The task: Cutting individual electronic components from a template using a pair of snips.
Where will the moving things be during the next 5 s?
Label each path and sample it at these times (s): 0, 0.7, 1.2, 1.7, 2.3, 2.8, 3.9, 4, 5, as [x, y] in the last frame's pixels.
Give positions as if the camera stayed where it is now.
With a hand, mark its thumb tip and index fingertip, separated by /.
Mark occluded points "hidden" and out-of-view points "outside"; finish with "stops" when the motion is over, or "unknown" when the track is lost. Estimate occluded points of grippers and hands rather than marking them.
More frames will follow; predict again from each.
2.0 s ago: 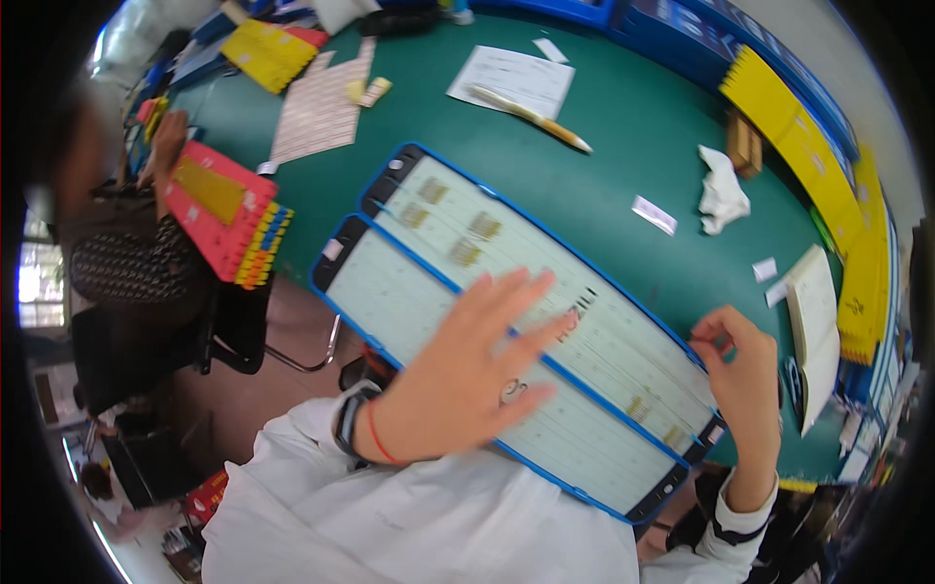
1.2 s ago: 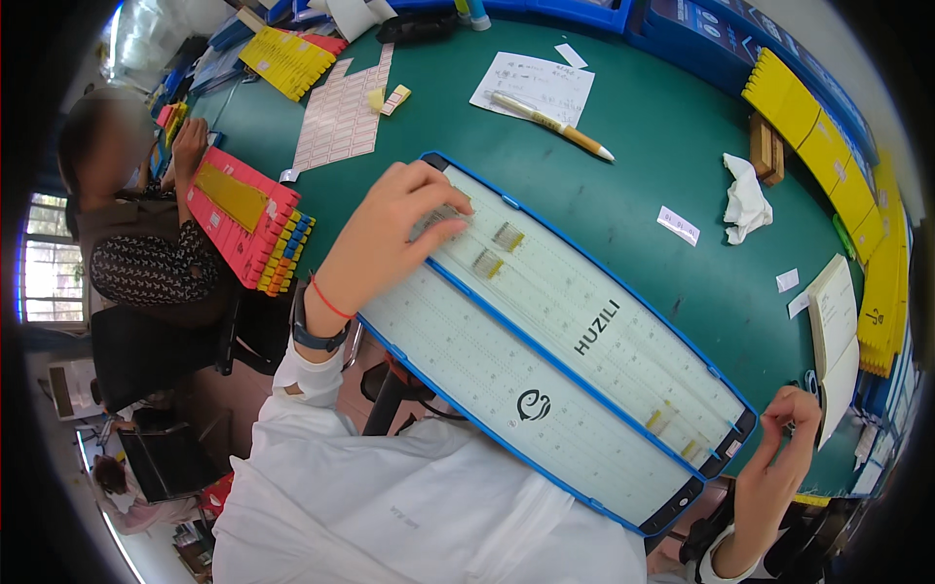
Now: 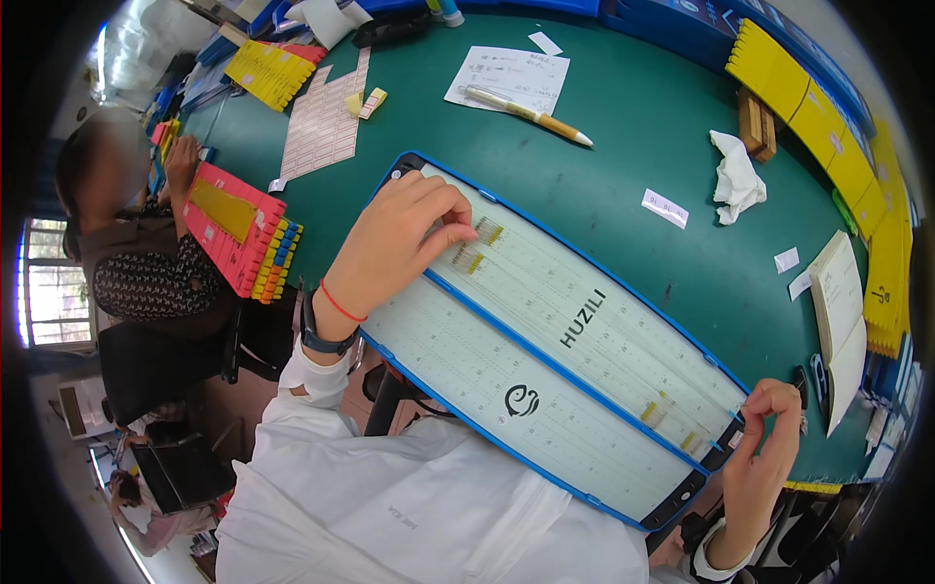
black-handled snips: [799, 383] [799, 383] [794, 399] [791, 441] [766, 431] [758, 431] [756, 430] [757, 430] [756, 421]
left hand: [465, 236]/[455, 226] [654, 493]/[688, 416] [640, 443]/[682, 395] [644, 446]/[680, 385] unknown
right hand: [754, 422]/[759, 408] [715, 426]/[720, 405] [769, 399]/[809, 365] [815, 452]/[826, 422] [818, 448]/[794, 435] [816, 445]/[792, 434] [816, 442]/[789, 436] [817, 442]/[789, 436] [816, 435]/[792, 427]

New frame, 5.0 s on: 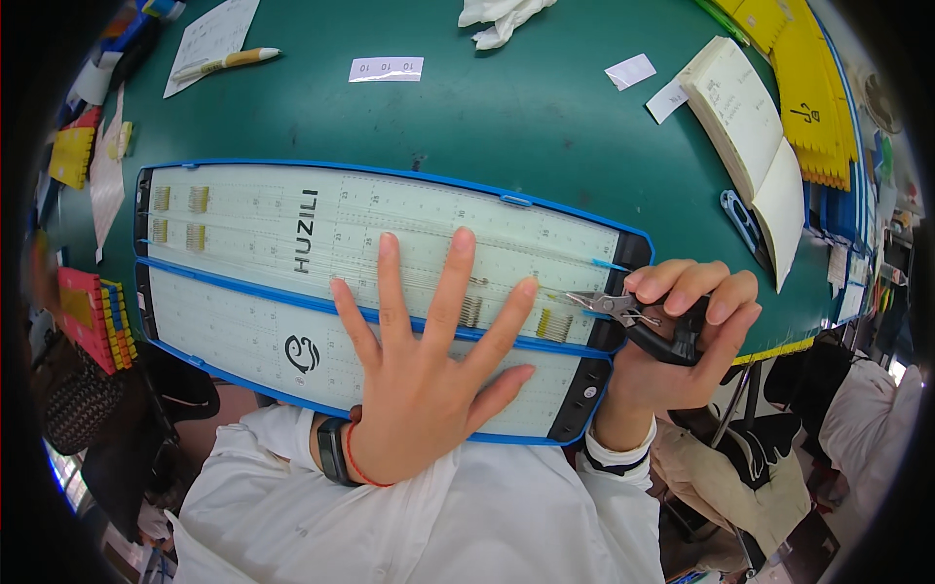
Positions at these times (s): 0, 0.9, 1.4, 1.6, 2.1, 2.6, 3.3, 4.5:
black-handled snips: [643, 321] [654, 336] [650, 327] [652, 326] [654, 332] [654, 329] [605, 314] [553, 327]
right hand: [763, 313]/[717, 310] [765, 329]/[723, 329] [765, 322]/[719, 320] [765, 321]/[718, 320] [771, 330]/[724, 324] [767, 316]/[721, 321] [631, 352]/[704, 320] [629, 308]/[650, 306]

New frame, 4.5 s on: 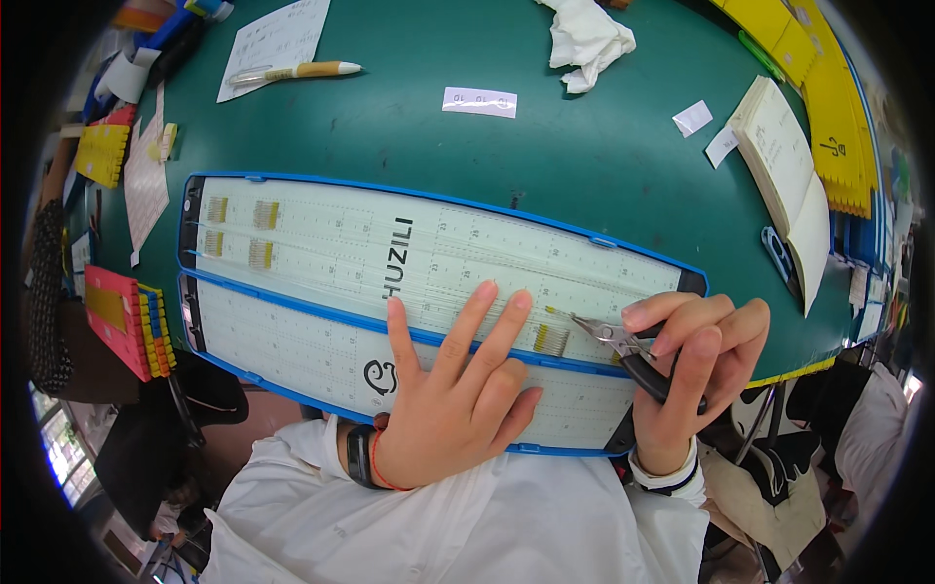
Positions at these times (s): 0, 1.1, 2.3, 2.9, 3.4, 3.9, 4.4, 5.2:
black-handled snips: [638, 355] [738, 302] stops
left hand: [524, 389]/[502, 383] [503, 355]/[509, 328] [462, 565]/[483, 567] [152, 355]/[181, 392] [115, 385]/[144, 408] [526, 572]/[576, 519] [569, 507]/[592, 484] [515, 567]/[592, 541]
right hand: [700, 339]/[711, 336] [753, 392]/[764, 391] outside outside outside outside [711, 355]/[714, 336] [572, 577]/[581, 579]

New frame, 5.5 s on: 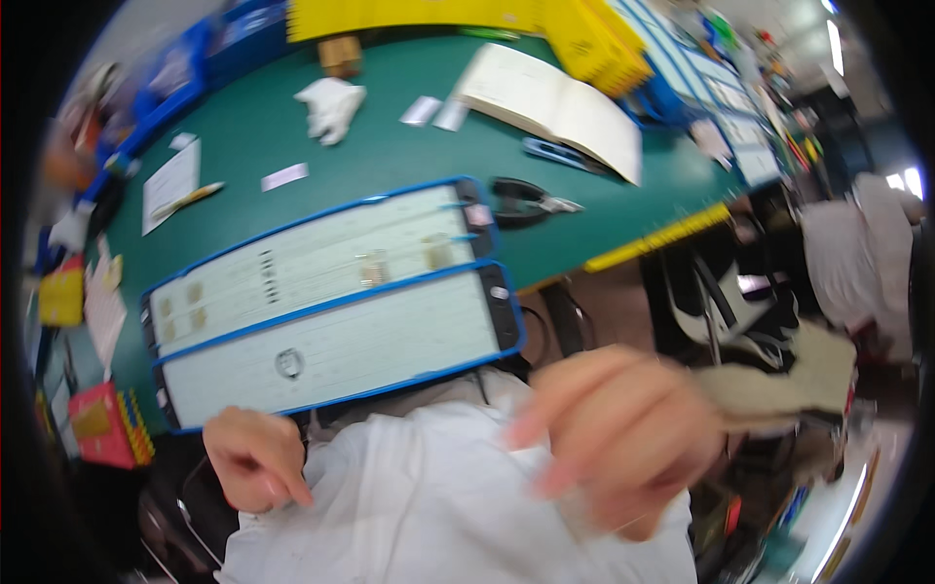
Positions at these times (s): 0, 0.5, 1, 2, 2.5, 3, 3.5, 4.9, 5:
left hand: [289, 492]/[312, 476] [175, 347]/[181, 321] [235, 322]/[223, 310] [181, 333]/[156, 318] [181, 346]/[156, 315] [187, 349]/[168, 309] [184, 341]/[166, 312] [391, 345]/[355, 277] [386, 348]/[350, 279]
right hand: [573, 512]/[593, 502] [476, 104]/[471, 89] [245, 345]/[205, 306] [174, 306]/[183, 301] [178, 301]/[187, 299] [200, 290]/[196, 278] [336, 157]/[320, 146] [546, 233]/[538, 172] [542, 222]/[554, 158]

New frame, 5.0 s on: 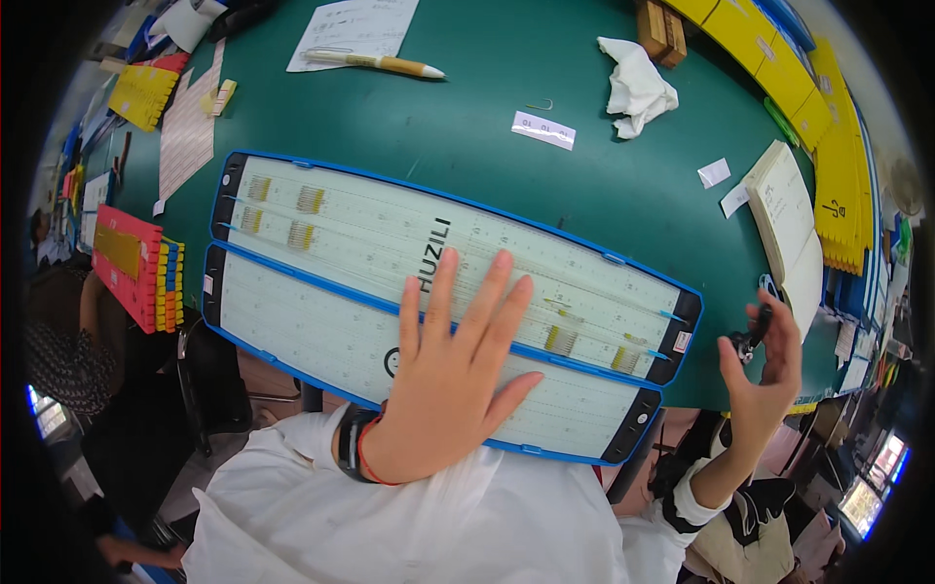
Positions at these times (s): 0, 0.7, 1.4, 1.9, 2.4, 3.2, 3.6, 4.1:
black-handled snips: [748, 339] [657, 343] [650, 355] [653, 355] [650, 347] [642, 346] [644, 345] [653, 352]
right hand: [725, 348]/[770, 301] [731, 322]/[712, 322] [721, 324]/[713, 332] [726, 322]/[716, 333] [729, 319]/[711, 320] [721, 324]/[703, 319] [717, 316]/[705, 317] [734, 324]/[721, 324]

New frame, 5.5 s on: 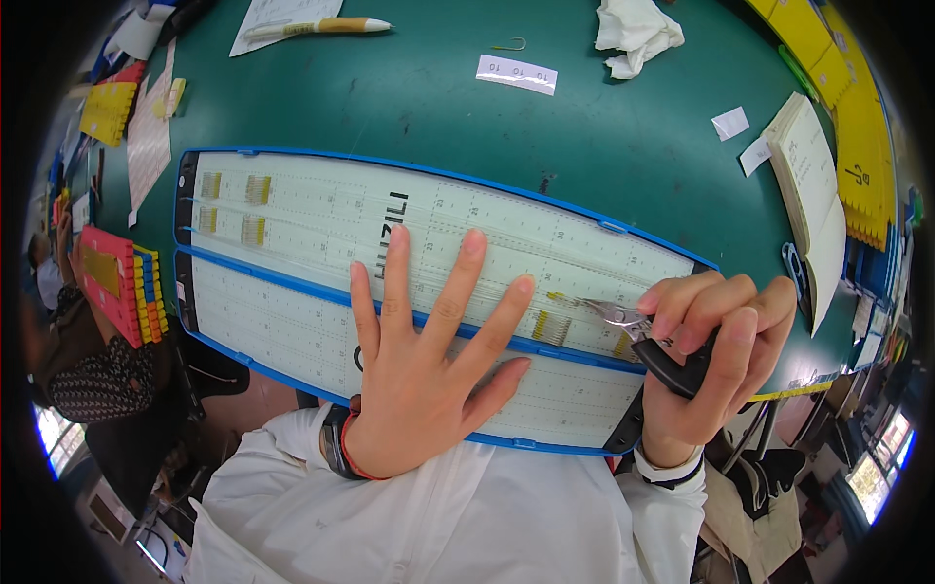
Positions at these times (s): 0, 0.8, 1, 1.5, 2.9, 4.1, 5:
black-handled snips: [654, 340] [658, 340] [659, 340] [651, 337] [734, 295] [734, 295] [740, 330]
white label strip marked 10 10 10: [516, 74] [516, 74] [516, 74] [516, 74] [564, 150] stops
right hand: [743, 317]/[742, 320] [750, 322]/[742, 322] [751, 318]/[740, 317] [741, 315]/[732, 315] [611, 136]/[586, 104] [644, 348]/[639, 293] [810, 383]/[808, 311]

